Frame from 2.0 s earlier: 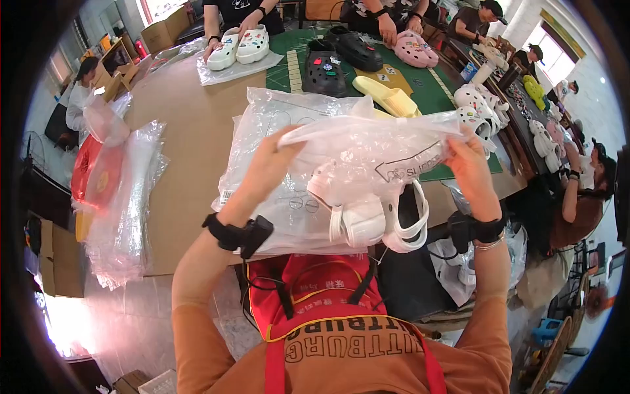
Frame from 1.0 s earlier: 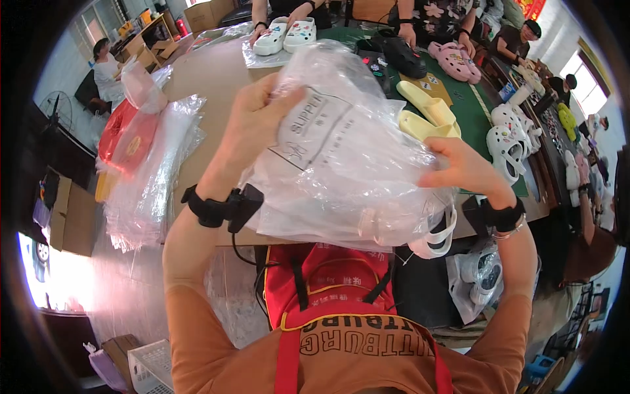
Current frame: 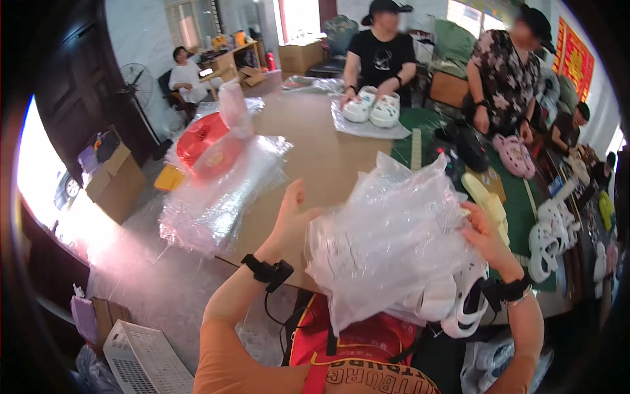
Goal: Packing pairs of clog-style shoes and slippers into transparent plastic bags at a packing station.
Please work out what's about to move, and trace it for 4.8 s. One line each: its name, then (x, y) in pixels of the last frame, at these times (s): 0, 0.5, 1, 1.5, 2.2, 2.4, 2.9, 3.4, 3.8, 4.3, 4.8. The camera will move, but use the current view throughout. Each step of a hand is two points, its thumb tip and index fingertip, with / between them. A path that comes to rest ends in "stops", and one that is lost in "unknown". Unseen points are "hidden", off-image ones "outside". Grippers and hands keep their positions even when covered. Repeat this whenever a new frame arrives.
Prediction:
clear plastic bag with SLIPPER label: (384, 241) (358, 228) (349, 229) (365, 225) (376, 215) (366, 202) stops
pair of white clogs with avocado charm: (451, 294) (451, 294) (451, 294) (451, 294) (451, 294) (451, 294) (458, 269) (462, 258) (445, 256) (425, 209) (280, 215)
left hand: (318, 207)/(304, 184) (351, 165)/(354, 171) (337, 161)/(343, 161) (337, 149)/(332, 143) (351, 233)/(357, 215) (387, 225)/(388, 217) (423, 260)/(416, 256) (439, 265)/(446, 246) (445, 265)/(446, 243) (400, 192)/(405, 175) (250, 227)/(254, 212)
right hand: (464, 232)/(459, 205) (440, 237)/(433, 216) (436, 212)/(431, 202) (449, 189)/(450, 190) (473, 223)/(474, 201) (491, 278)/(508, 253) (488, 299)/(483, 284) (503, 271)/(510, 248) (470, 277)/(489, 263) (424, 263)/(416, 250) (373, 248)/(369, 238)

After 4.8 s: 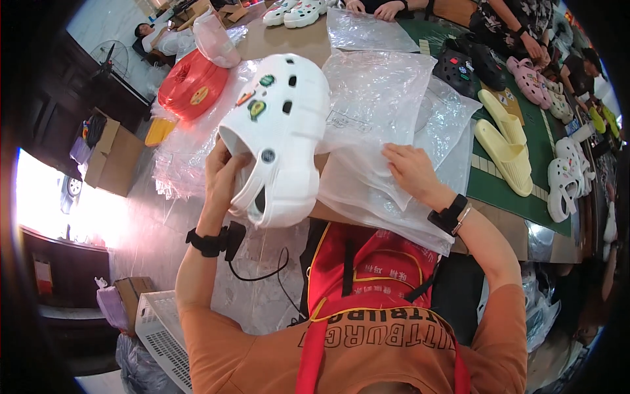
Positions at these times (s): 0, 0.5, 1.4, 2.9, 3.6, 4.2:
clear plastic bag with SLIPPER label: (372, 98) (375, 98) (408, 121) (404, 141) (438, 69) (408, 159)
pair of white clogs with avocado charm: (279, 138) (366, 220) (369, 168) (414, 122) (442, 79) (415, 142)
left hand: (245, 158)/(248, 140) (308, 214)/(328, 186) (366, 172)/(365, 156) (336, 82)/(344, 80) outside (317, 184)/(321, 180)
right hand: (390, 168)/(385, 156) (415, 147)/(407, 114) (413, 217)/(405, 194) (497, 124)/(490, 135) (550, 38)/(537, 35) (454, 251)/(455, 245)

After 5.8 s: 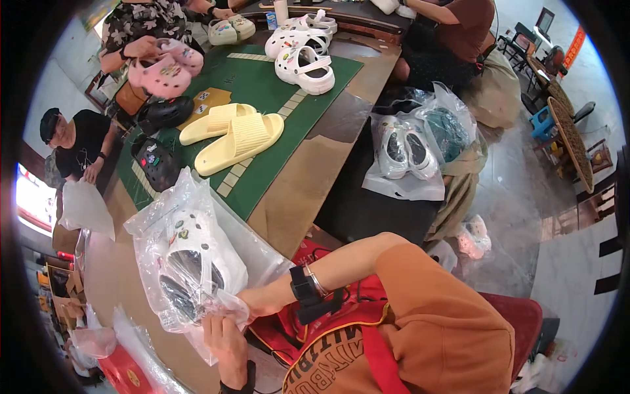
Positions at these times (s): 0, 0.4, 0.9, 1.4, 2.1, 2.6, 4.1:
clear plastic bag with SLIPPER label: (187, 261) (193, 208) (403, 61) (436, 101) stops
pair of white clogs with avocado charm: (199, 261) (193, 208) (403, 59) (435, 99) (430, 98) stops
clear plastic bag with slipper outline and barcode: (189, 258) (189, 258) (189, 258) (189, 258) (189, 258) (197, 259) (205, 253)
pair of white clogs with red and yellow charms: (300, 59) (300, 59) (300, 59) (300, 59) (300, 59) (300, 59) (281, 55)
left hand: (231, 324)/(232, 320) (196, 316)/(174, 313) (232, 316)/(216, 303) (231, 312)/(214, 300) (243, 312)/(238, 295) (254, 278)/(249, 277) (268, 271)/(267, 269)
right hand: (220, 310)/(221, 319) (221, 237)/(211, 235) (415, 77)/(410, 76) (446, 114)/(443, 118) (376, 109)/(369, 112) (259, 269)/(249, 262) (288, 38)/(295, 34)

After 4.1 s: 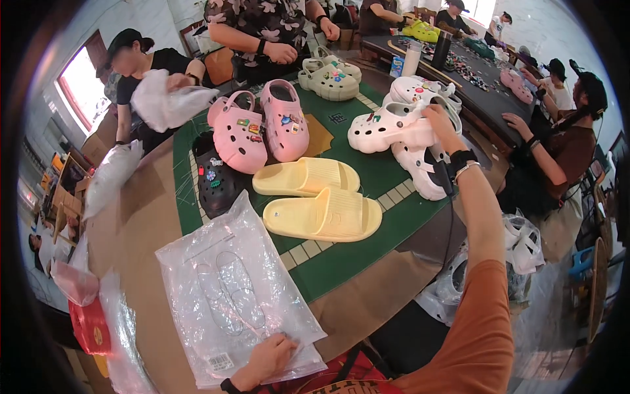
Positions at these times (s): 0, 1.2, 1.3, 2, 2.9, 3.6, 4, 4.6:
clear plastic bag with slipper outline and barcode: (231, 295) (231, 295) (231, 295) (231, 295) (231, 295) (261, 304) (265, 299) (246, 308)
pair of white clogs with red and yellow charms: (406, 126) (399, 127) (395, 125) (194, 280) (225, 327) (224, 321) (212, 326) (194, 348)
left hand: (294, 350)/(294, 347) (298, 356)/(302, 346) (299, 356)/(304, 345) (195, 370)/(177, 332) (198, 359)/(184, 338) (226, 331)/(223, 344) (201, 343)/(201, 348) (187, 368)/(185, 368)
right hand: (421, 112)/(427, 108) (419, 125)/(427, 129) (420, 124)/(427, 126) (226, 257)/(229, 244) (291, 373)/(275, 336) (314, 391)/(293, 392) (316, 382)/(299, 381) (306, 376)/(299, 375)

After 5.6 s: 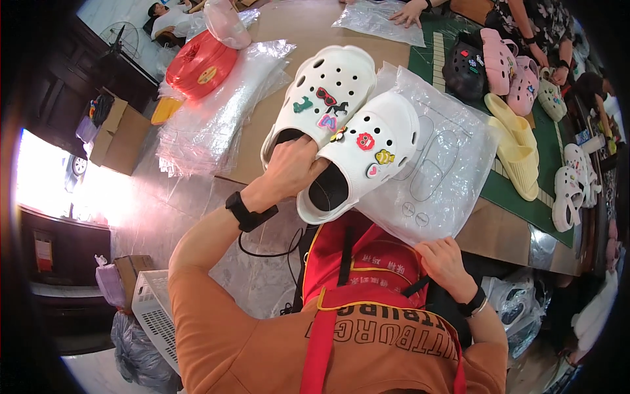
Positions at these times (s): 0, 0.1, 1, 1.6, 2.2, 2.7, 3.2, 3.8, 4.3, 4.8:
clear plastic bag with slipper outline and barcode: (431, 163) (433, 163) (439, 143) (433, 130) (454, 136) (442, 123) (431, 118) (428, 116) (435, 111) (424, 106)
pair of white clogs with red and yellow charms: (343, 133) (342, 128) (343, 173) (387, 229) (371, 184) (382, 180) (378, 181) (382, 184) (397, 181) (404, 182)
left hand: (327, 159)/(319, 145) (323, 159)/(319, 140) (302, 189)/(309, 179) (352, 236)/(364, 230) (363, 187)/(352, 187) (389, 184)/(368, 179) (332, 124)/(332, 111) (337, 128)/(340, 127) (346, 112)/(348, 116) (351, 121)/(347, 124)
right hand: (424, 255)/(420, 249) (426, 254)/(422, 249) (450, 213)/(457, 188) (451, 202)/(459, 171) (438, 215)/(431, 189) (429, 216)/(425, 190) (432, 221)/(440, 199) (432, 222)/(443, 204) (481, 175)/(472, 181) (472, 168)/(471, 162)

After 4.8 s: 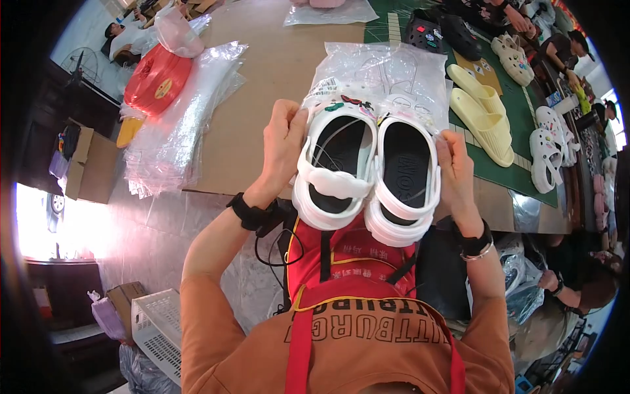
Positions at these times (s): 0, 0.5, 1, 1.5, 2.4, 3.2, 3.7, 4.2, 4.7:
clear plastic bag with slipper outline and barcode: (379, 84) (379, 84) (375, 92) (373, 96) (374, 142) (394, 50) (380, 79) (358, 146) (361, 137)
pair of white clogs with red and yellow charms: (369, 165) (370, 162) (366, 157) (362, 155) (381, 85) (395, 81) (389, 73) (371, 121) (371, 121)
left hand: (306, 111)/(302, 115) (317, 110)/(308, 116) (326, 117)/(316, 126) (303, 142)/(296, 144) (276, 71)/(284, 56) outside (253, 65)/(264, 59) (286, 163)/(281, 152) (360, 212)/(380, 195)
right hand: (440, 141)/(438, 136) (433, 136)/(435, 146) (412, 143)/(423, 155) (419, 166)/(427, 169) (484, 79)/(474, 83) (527, 10)/(522, 15) (495, 118)/(487, 111) (404, 228)/(400, 216) (395, 207)/(394, 195)

